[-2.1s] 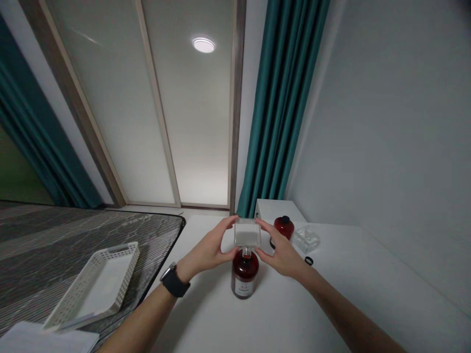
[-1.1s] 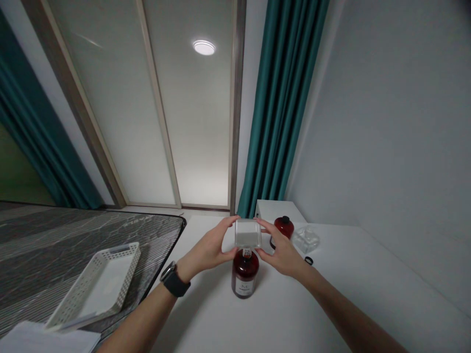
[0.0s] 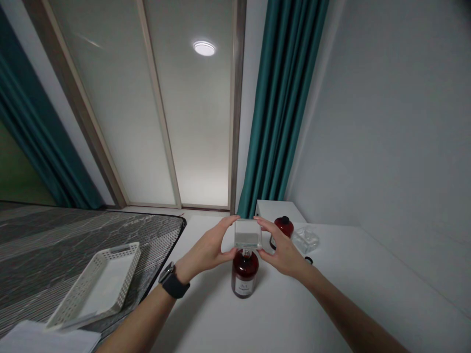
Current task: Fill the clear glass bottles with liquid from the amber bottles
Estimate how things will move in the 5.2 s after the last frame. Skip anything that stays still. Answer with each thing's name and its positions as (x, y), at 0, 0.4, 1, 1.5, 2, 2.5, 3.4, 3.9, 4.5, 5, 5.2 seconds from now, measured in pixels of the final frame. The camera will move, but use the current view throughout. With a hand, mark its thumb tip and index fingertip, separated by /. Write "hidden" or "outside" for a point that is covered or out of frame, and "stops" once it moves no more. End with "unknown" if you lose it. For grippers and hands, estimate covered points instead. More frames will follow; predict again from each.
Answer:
clear square glass bottle: (248, 235) (248, 235) (248, 235) (248, 236) (248, 237) (249, 235) (235, 230) (221, 229) (226, 232) (234, 220) (242, 212)
amber bottle with white label: (245, 274) (245, 274) (245, 274) (245, 274) (245, 274) (245, 274) (247, 271) (249, 258) stops
left hand: (237, 248)/(241, 218) (236, 248)/(241, 217) (236, 247)/(241, 218) (236, 248)/(241, 219) (238, 249)/(241, 220) (238, 248)/(242, 218) (229, 242)/(225, 219) (218, 235)/(212, 222) (221, 235)/(216, 223) (228, 225)/(222, 212) (236, 220)/(231, 203)
right hand: (260, 247)/(256, 220) (260, 247)/(255, 220) (261, 246)/(256, 221) (260, 246)/(256, 224) (261, 247)/(257, 225) (258, 248)/(256, 219) (247, 289)/(252, 251) (249, 273)/(254, 242) (251, 270)/(256, 237) (266, 234)/(262, 228) (260, 220)/(256, 213)

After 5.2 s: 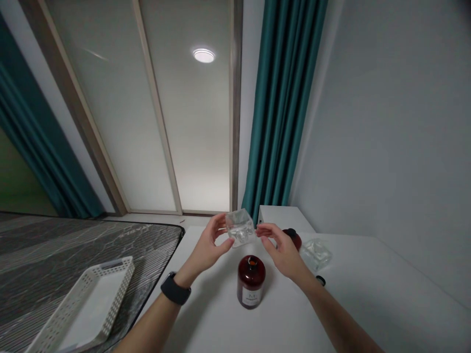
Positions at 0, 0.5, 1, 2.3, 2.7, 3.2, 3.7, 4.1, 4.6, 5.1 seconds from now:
clear square glass bottle: (241, 227) (252, 230) (254, 237) (255, 244) (255, 245) (256, 245) (255, 245) (256, 246) (256, 247) (254, 249)
left hand: (234, 237)/(228, 217) (244, 245)/(243, 215) (242, 254)/(246, 220) (242, 254)/(251, 228) (241, 255)/(251, 228) (242, 255)/(252, 230) (242, 255)/(252, 231) (242, 256)/(252, 231) (241, 257)/(251, 234) (241, 257)/(251, 236)
right hand: (262, 237)/(257, 228) (261, 243)/(259, 216) (263, 251)/(260, 220) (265, 256)/(260, 228) (264, 256)/(260, 228) (265, 255)/(260, 228) (264, 254)/(261, 228) (265, 254)/(261, 230) (266, 256)/(262, 234) (266, 256)/(262, 236)

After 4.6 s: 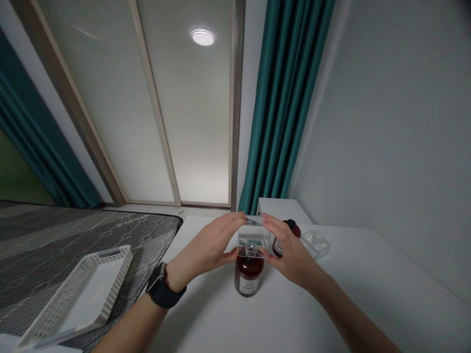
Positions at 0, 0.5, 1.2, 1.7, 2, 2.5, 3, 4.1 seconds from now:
clear square glass bottle: (254, 237) (253, 239) (253, 240) (253, 239) (253, 234) (248, 230) (245, 227) (221, 252)
left hand: (238, 246)/(250, 224) (238, 247)/(250, 226) (236, 245)/(249, 229) (237, 246)/(250, 226) (239, 245)/(249, 217) (241, 240)/(242, 211) (238, 242)/(239, 210) (217, 260)/(213, 242)
right hand: (264, 246)/(261, 223) (265, 246)/(261, 225) (267, 245)/(261, 230) (265, 245)/(261, 227) (264, 244)/(261, 215) (258, 241)/(253, 217) (253, 227)/(250, 215) (254, 287)/(256, 250)

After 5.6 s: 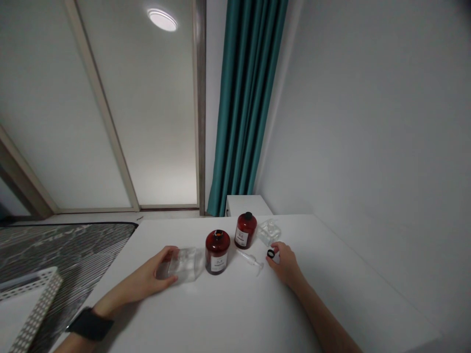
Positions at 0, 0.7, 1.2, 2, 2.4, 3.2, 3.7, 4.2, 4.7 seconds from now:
black screw cap: (271, 253) (265, 255) (230, 231) (214, 234) stops
left hand: (177, 275)/(180, 254) (178, 276)/(181, 256) (175, 275)/(179, 252) (193, 260)/(194, 239) (215, 254)/(216, 233) (214, 254)/(215, 236) stops
right hand: (270, 257)/(271, 248) (268, 248)/(263, 253) (233, 232)/(236, 233) (220, 236)/(215, 235) (222, 235)/(214, 234) (223, 236)/(210, 234) (223, 236)/(213, 236) (222, 236)/(219, 239) (224, 237)/(223, 239)

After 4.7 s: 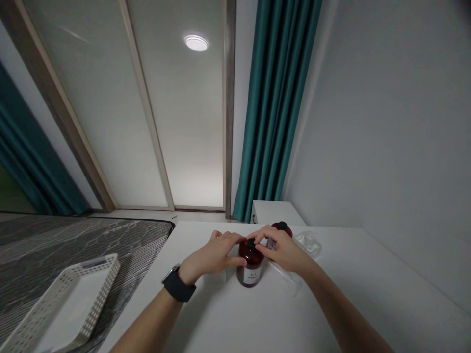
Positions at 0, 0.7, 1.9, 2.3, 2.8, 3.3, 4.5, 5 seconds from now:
amber bottle with white label: (249, 264) (250, 264) (250, 265) (248, 266) (249, 265) (248, 266) (216, 230) (190, 234)
black screw cap: (251, 243) (252, 243) (251, 244) (250, 245) (250, 244) (249, 244) (215, 214) (189, 219)
left hand: (248, 262)/(247, 246) (249, 262)/(249, 244) (254, 247)/(248, 246) (253, 248)/(248, 246) (254, 247)/(246, 248) (251, 246)/(248, 247) (218, 231)/(218, 216) (191, 240)/(184, 228)
right hand: (259, 246)/(257, 249) (258, 245)/(256, 244) (250, 277)/(247, 246) (249, 278)/(246, 246) (246, 278)/(248, 249) (247, 279)/(245, 247) (259, 244)/(251, 245) (234, 264)/(227, 254)

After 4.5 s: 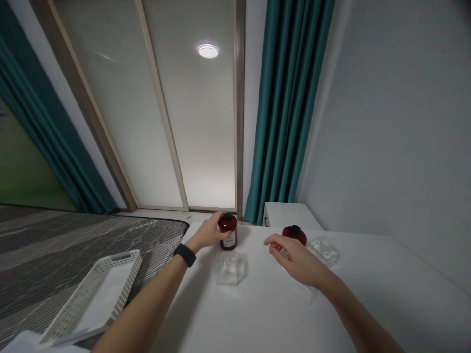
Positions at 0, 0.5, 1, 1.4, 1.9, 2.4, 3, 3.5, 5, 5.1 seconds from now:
clear square glass bottle: (231, 269) (231, 269) (226, 268) (239, 269) (243, 273) (244, 270) (255, 284) (258, 296) stops
amber bottle with white label: (228, 231) (204, 235) stops
black screw cap: (227, 216) (202, 220) stops
translucent bottle top with stem: (307, 290) (307, 290) (307, 290) (303, 284) (299, 278) (290, 273) (276, 286) (265, 285) (263, 282) (263, 281)
left hand: (230, 233)/(230, 218) (205, 241)/(198, 228) (223, 276)/(223, 249) (233, 277)/(231, 251) (237, 284)/(235, 254) (237, 284)/(238, 252) (250, 305)/(252, 266) (260, 323)/(258, 281) (256, 311)/(257, 273) (253, 308)/(257, 275)
right hand: (271, 248)/(263, 248) (246, 266)/(239, 256) (246, 273)/(239, 263) (279, 286)/(272, 286) (303, 285)/(299, 277) (289, 275)/(284, 264) (276, 290)/(272, 279) (268, 297)/(266, 266) (267, 290)/(271, 258) (266, 291)/(270, 258)

